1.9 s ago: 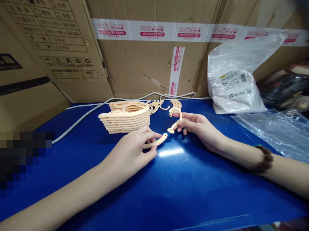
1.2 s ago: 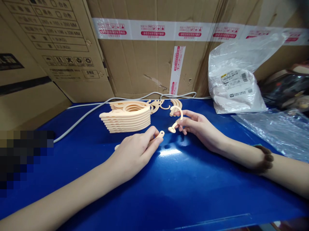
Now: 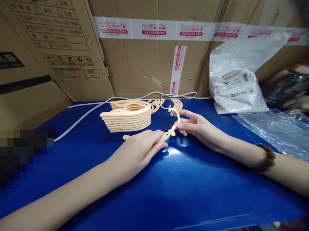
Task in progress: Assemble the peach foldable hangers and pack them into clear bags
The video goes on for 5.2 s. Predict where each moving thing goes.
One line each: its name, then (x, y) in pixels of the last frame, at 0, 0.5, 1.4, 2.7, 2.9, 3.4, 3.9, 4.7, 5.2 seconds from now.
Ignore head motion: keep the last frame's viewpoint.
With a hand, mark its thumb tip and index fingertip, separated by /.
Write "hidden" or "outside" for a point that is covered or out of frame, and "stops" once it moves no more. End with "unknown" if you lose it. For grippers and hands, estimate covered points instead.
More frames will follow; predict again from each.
peach hanger hook: (178, 116) (178, 115) (178, 117) (178, 118) (178, 118) (177, 118) (176, 118) (170, 117) (167, 115)
peach curved hanger arm: (147, 140) (147, 140) (144, 140) (142, 140) (142, 140) (141, 139) (142, 149) (150, 155) (148, 154)
peach curved hanger arm: (182, 103) (182, 103) (182, 103) (182, 103) (182, 103) (182, 103) (182, 103) (194, 117) (187, 125)
left hand: (165, 143)/(159, 150) (165, 142)/(159, 149) (165, 144)/(163, 144) (164, 146)/(163, 144) (164, 146)/(164, 145) (164, 145)/(165, 142) (165, 144)/(170, 137) (170, 140)/(168, 140) (169, 138)/(167, 139)
right hand: (175, 126)/(171, 114) (176, 126)/(170, 108) (175, 128)/(171, 111) (176, 130)/(168, 112) (177, 131)/(168, 112) (174, 131)/(167, 112) (179, 113)/(174, 109) (188, 115)/(190, 114) (179, 120)/(181, 117)

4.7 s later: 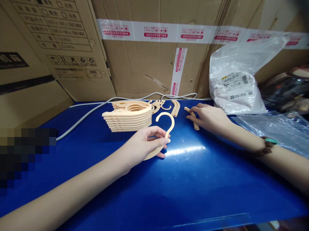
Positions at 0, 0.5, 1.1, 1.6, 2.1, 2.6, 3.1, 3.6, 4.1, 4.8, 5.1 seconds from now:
peach hanger hook: (171, 117) (168, 116) (164, 116) (166, 118) (168, 119) (169, 118) (169, 121) (169, 120) (171, 120) (172, 122) (172, 123)
peach curved hanger arm: (194, 117) (187, 126) (184, 139) (184, 139) (184, 140) (184, 138) (184, 141) (184, 144) (185, 145) (183, 137) (181, 133)
left hand: (171, 140)/(169, 140) (169, 138)/(168, 139) (167, 133)/(165, 135) (167, 133)/(167, 136) (169, 135)/(170, 136) (170, 135)/(170, 135) (170, 138)/(169, 139) (171, 140)/(167, 139) (174, 141)/(170, 141) (171, 144)/(171, 144) (172, 144)/(171, 145)
right hand: (188, 116)/(190, 115) (179, 121)/(181, 117) (177, 142)/(173, 143) (180, 145)/(174, 142) (179, 146)/(174, 144) (178, 144)/(176, 142) (177, 147)/(174, 146) (176, 150)/(174, 149) (176, 149)/(177, 151) (176, 145)/(177, 142) (175, 144)/(177, 135)

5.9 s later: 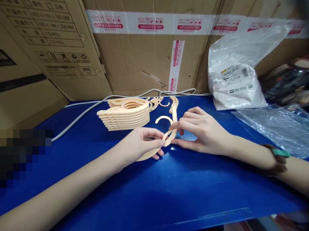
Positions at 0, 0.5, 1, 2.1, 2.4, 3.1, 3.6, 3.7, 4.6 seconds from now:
peach hanger hook: (169, 120) (167, 121) (172, 117) (176, 132) (176, 132) (175, 130) (175, 130) (175, 130) hidden
peach curved hanger arm: (147, 155) (151, 157) (166, 154) (178, 141) (178, 141) (179, 141) (179, 141) (179, 141) hidden
peach curved hanger arm: (175, 121) (170, 123) (175, 113) (172, 128) (172, 128) (177, 125) stops
peach hanger end piece with clip: (156, 101) (156, 101) (156, 101) (156, 101) (156, 101) (156, 101) (153, 101) (153, 102) (163, 133)
left hand: (169, 141)/(171, 143) (173, 146)/(173, 149) (174, 159)/(182, 150) (165, 143)/(167, 143) (165, 142)/(168, 143) (163, 142)/(161, 145) (162, 138)/(158, 143) (163, 135)/(157, 145) (168, 126)/(172, 143)
right hand: (173, 141)/(172, 132) (173, 145)/(169, 136) (179, 126)/(182, 130) (178, 125)/(172, 127) (180, 125)/(172, 127) (172, 110)/(174, 111) (157, 103)/(155, 102) (156, 103)/(156, 103) (173, 145)/(173, 140)

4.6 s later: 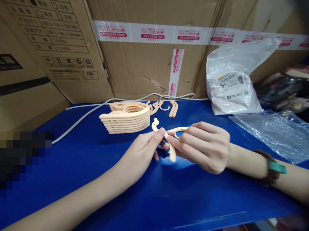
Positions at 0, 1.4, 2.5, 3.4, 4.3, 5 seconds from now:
peach curved hanger arm: (180, 129) (178, 121) (181, 118) stops
peach hanger end piece with clip: (166, 137) (154, 137) (155, 140) (156, 147) stops
left hand: (169, 130)/(173, 146) (160, 134)/(154, 146) (162, 137)/(156, 149) (162, 149)/(153, 154) (161, 148)/(151, 151) (161, 149)/(153, 154)
right hand: (173, 149)/(173, 144) (175, 145)/(177, 146) (173, 145)/(168, 139) (175, 149)/(172, 144) stops

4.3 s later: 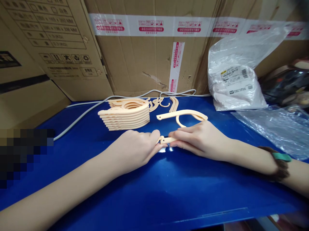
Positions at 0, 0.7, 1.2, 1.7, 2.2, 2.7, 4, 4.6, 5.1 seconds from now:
peach curved hanger arm: (180, 138) (180, 139) (179, 139) (179, 141) (179, 140) (179, 141) (174, 136) (178, 143) (179, 149)
peach curved hanger arm: (181, 113) (181, 114) (179, 117) (178, 118) (179, 116) (179, 117) (175, 117) (177, 117) (178, 117)
peach hanger end piece with clip: (154, 142) (155, 143) (155, 143) (157, 146) (155, 146) (155, 146) (151, 143) (152, 149) (143, 146)
left hand: (159, 144)/(149, 147) (160, 146)/(152, 150) (160, 142)/(151, 147) (162, 146)/(151, 150) (160, 144)/(151, 149) (160, 145)/(150, 150) (158, 141)/(149, 147) (162, 149)/(152, 155) (156, 157)/(158, 158)
right hand: (173, 145)/(170, 140) (173, 146)/(170, 141) (172, 145)/(170, 145) (171, 148)/(169, 146) (172, 147)/(167, 143) (172, 148)/(168, 144) (179, 122)/(182, 125) (180, 124)/(182, 127) (180, 124)/(184, 126)

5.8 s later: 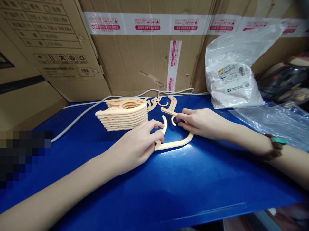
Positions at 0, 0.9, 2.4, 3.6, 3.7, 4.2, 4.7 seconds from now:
peach hanger hook: (173, 119) (176, 119) (173, 137) (160, 142) (158, 141) (156, 141) (155, 142)
peach curved hanger arm: (175, 144) (176, 147) (175, 155) (150, 133) stops
peach curved hanger arm: (178, 116) (182, 116) (180, 135) (161, 152) (160, 151) (161, 149) (161, 148)
peach hanger end piece with clip: (163, 131) (168, 135) hidden (158, 136) (157, 135) (157, 134) hidden
left hand: (152, 141)/(161, 146) (166, 152)/(163, 146) (156, 141)/(163, 141) (150, 139)/(163, 137) (148, 139)/(162, 137) (146, 139)/(161, 138) (153, 138)/(164, 141)
right hand: (180, 123)/(179, 123) (180, 123)/(185, 125) (176, 143)/(185, 145) (171, 142)/(174, 142) (171, 142)/(175, 143) (158, 100)/(160, 100) (147, 99)/(151, 96)

